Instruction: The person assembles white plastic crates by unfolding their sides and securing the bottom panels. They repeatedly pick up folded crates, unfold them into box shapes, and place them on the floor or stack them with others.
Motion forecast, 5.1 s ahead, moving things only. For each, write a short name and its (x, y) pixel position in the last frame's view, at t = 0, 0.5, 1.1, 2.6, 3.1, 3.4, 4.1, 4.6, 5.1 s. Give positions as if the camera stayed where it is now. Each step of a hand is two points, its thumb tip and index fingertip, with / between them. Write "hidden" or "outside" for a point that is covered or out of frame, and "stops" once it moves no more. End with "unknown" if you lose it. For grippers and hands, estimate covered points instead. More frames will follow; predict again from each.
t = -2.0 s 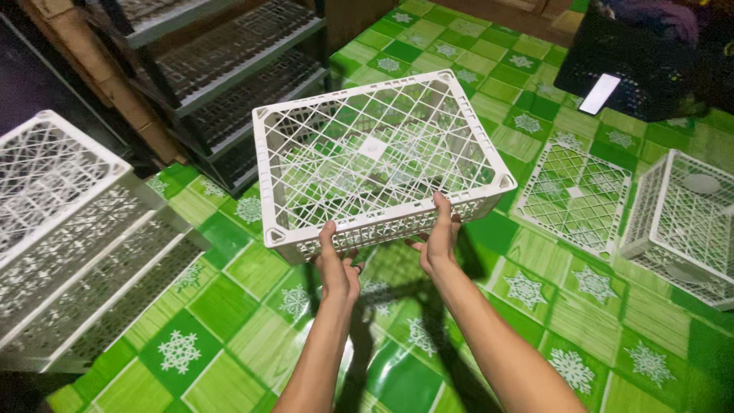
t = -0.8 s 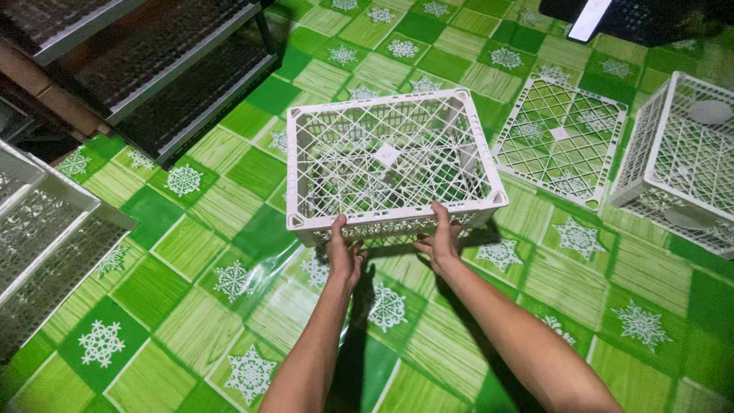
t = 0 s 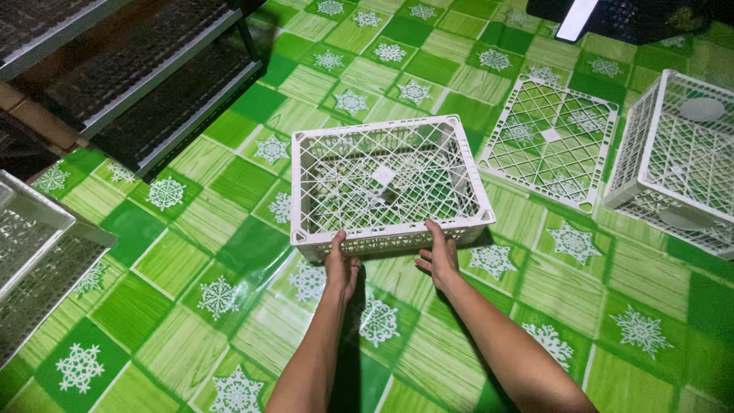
white plastic crate: (387, 190) (389, 190) (391, 193) (387, 185) (384, 185) (388, 184) (395, 186) (405, 190) (409, 193)
white lattice crate panel: (384, 174) (385, 176) (388, 177) (383, 171) (381, 171) (385, 170) (391, 173) (404, 177) (408, 179)
left hand: (341, 232)/(349, 236) (342, 242)/(344, 263) (306, 254)/(296, 244) (302, 244)/(312, 233) (303, 242)/(299, 226) (309, 237)/(316, 232) (329, 232)/(335, 228) (336, 225)/(339, 221) (341, 232)/(344, 226)
right hand: (429, 224)/(442, 234) (427, 230)/(430, 240) (359, 252)/(366, 254) (326, 243)/(316, 236) (326, 237)/(317, 233) (321, 248)/(317, 239) (330, 262)/(335, 238) (337, 254)/(350, 235) (341, 251)/(368, 245)

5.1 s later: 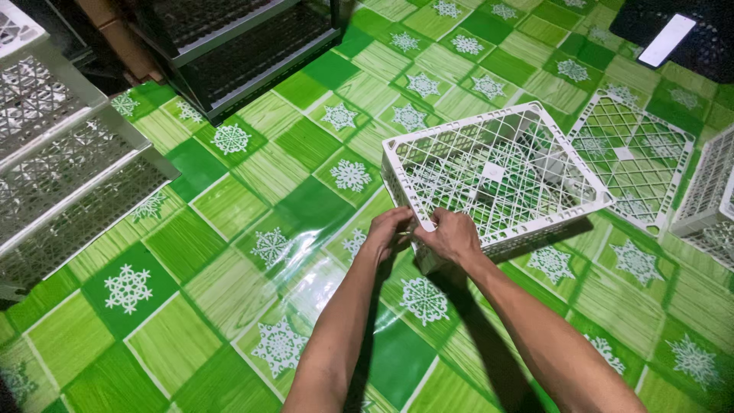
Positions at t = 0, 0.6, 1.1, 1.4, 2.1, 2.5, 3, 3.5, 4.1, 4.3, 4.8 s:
white plastic crate: (491, 186) (492, 189) (497, 190) (499, 189) (500, 192) (498, 195) (452, 179) (461, 178) (482, 192) stops
white lattice crate panel: (493, 172) (496, 175) (501, 176) (502, 175) (504, 177) (501, 180) (455, 162) (460, 162) (482, 179) stops
left hand: (409, 213)/(410, 209) (408, 210)/(385, 181) (400, 205)/(413, 192) (405, 205)/(415, 188) (395, 191)/(386, 171) (391, 186)/(384, 177) (354, 199)/(344, 194) (409, 249)/(395, 247) (466, 289)/(456, 272) (442, 261)/(441, 252) (414, 191)/(412, 194)
right hand: (412, 230)/(437, 230) (428, 243)/(442, 235) (419, 228)/(434, 213) (423, 217)/(432, 211) (429, 219)/(427, 205) (424, 225)/(429, 215) (411, 239)/(404, 217) (417, 219)/(439, 212) (426, 217)/(442, 203) (429, 216)/(442, 200) (432, 219)/(445, 205)

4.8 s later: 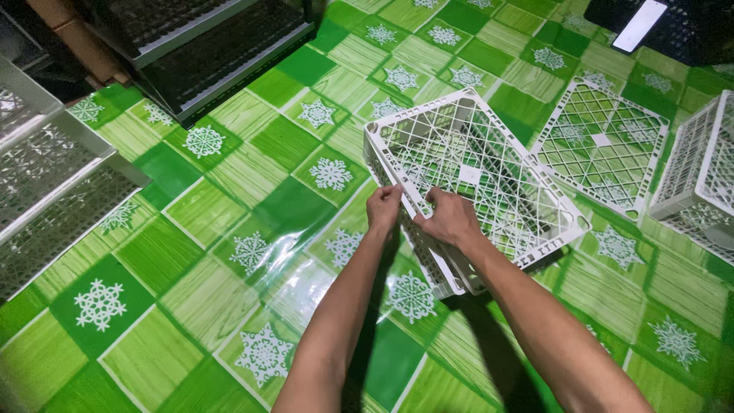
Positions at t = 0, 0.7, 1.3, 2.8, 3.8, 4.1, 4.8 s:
white plastic crate: (469, 188) (478, 207) (481, 209) (462, 198) (478, 205) (479, 203) (481, 211)
white lattice crate panel: (469, 174) (480, 195) (483, 196) (463, 185) (483, 196) (482, 194) (485, 200)
left hand: (398, 187)/(397, 191) (397, 206)/(396, 211) (376, 185)/(364, 169) (372, 208)/(368, 215) (370, 198)/(374, 203) (373, 168)/(367, 155) (374, 174)/(373, 164)
right hand: (418, 216)/(430, 201) (417, 231)/(430, 206) (409, 221)/(415, 197) (389, 198)/(407, 201) (380, 191)/(396, 193) (380, 193)/(394, 192) (381, 210)/(397, 205)

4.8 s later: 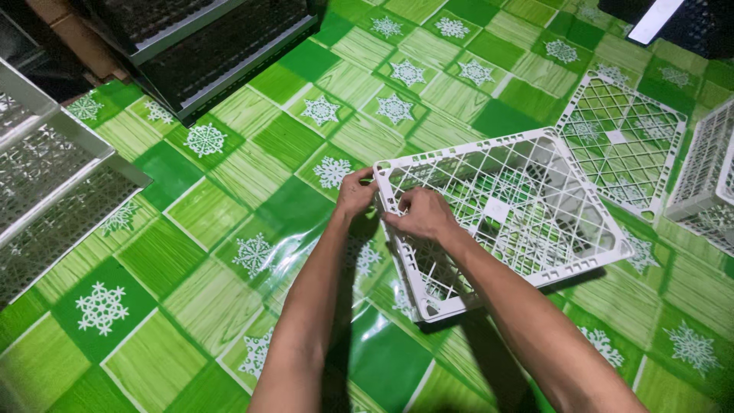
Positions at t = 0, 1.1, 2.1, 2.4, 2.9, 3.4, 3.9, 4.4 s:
white plastic crate: (493, 221) (469, 220) (453, 224) (453, 221) (434, 229) stops
white lattice crate panel: (497, 209) (471, 208) (467, 212) (476, 210) (486, 211) (488, 196) (525, 173) (567, 168)
left hand: (380, 180)/(379, 169) (353, 209)/(361, 208) (386, 195)/(379, 182) (392, 195)/(383, 179) (396, 189)/(388, 174) (396, 191)/(387, 178) (433, 189)/(417, 179) (460, 194)/(453, 186)
right hand: (388, 219)/(404, 214) (395, 200)/(410, 192) (450, 220)/(473, 194) (485, 223)/(525, 202) (522, 235)/(575, 232) (545, 231)/(548, 239) (585, 238)/(593, 241) (637, 249)/(631, 245)

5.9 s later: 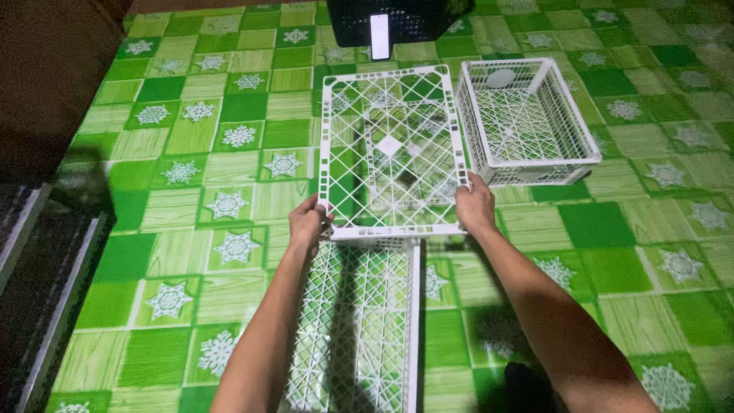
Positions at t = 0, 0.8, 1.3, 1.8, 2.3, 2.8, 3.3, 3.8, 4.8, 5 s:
white plastic crate: (350, 327) (350, 327) (350, 327) (350, 327) (350, 327) (350, 327) (350, 327) (344, 328) (304, 291) (300, 290)
white lattice crate panel: (389, 145) (418, 135) (419, 137) (418, 142) (417, 143) (421, 142) (413, 151) stops
left hand: (323, 206)/(324, 192) (365, 187)/(362, 177) (368, 183)/(365, 176) (370, 185)/(364, 178) (371, 190)/(363, 183) (376, 185)/(364, 183) (356, 206)/(348, 198) (323, 256)/(310, 243) (248, 318)/(230, 329) (255, 341)/(235, 347)
right hand: (462, 185)/(468, 172) (473, 162)/(482, 148) (469, 162)/(479, 150) (465, 166)/(476, 154) (465, 169)/(473, 161) (445, 171)/(450, 156) (398, 185)/(397, 172) (351, 233)/(353, 218) (335, 260)/(347, 221) (340, 261)/(345, 221)

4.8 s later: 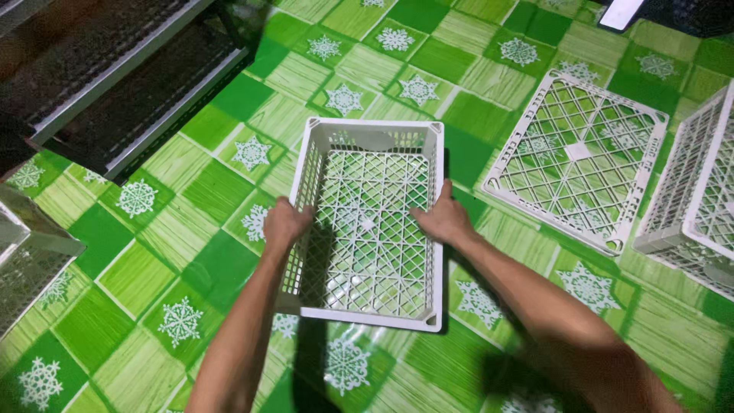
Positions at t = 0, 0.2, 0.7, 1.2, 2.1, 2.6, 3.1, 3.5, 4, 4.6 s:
white plastic crate: (367, 220) (365, 217) (393, 186) (495, 166) (664, 174) outside outside outside outside outside
left hand: (306, 207)/(288, 206) (300, 231)/(282, 223) (320, 198)/(312, 194) (418, 162)/(407, 153) (545, 182)/(550, 174) (595, 199)/(598, 193) (691, 218)/(695, 211) (700, 224)/(699, 218) (718, 220)/(699, 210) (711, 234)/(707, 241)
right hand: (415, 212)/(454, 182) (420, 216)/(452, 181) (459, 200)/(462, 175) (577, 218)/(575, 198) outside outside outside outside outside outside

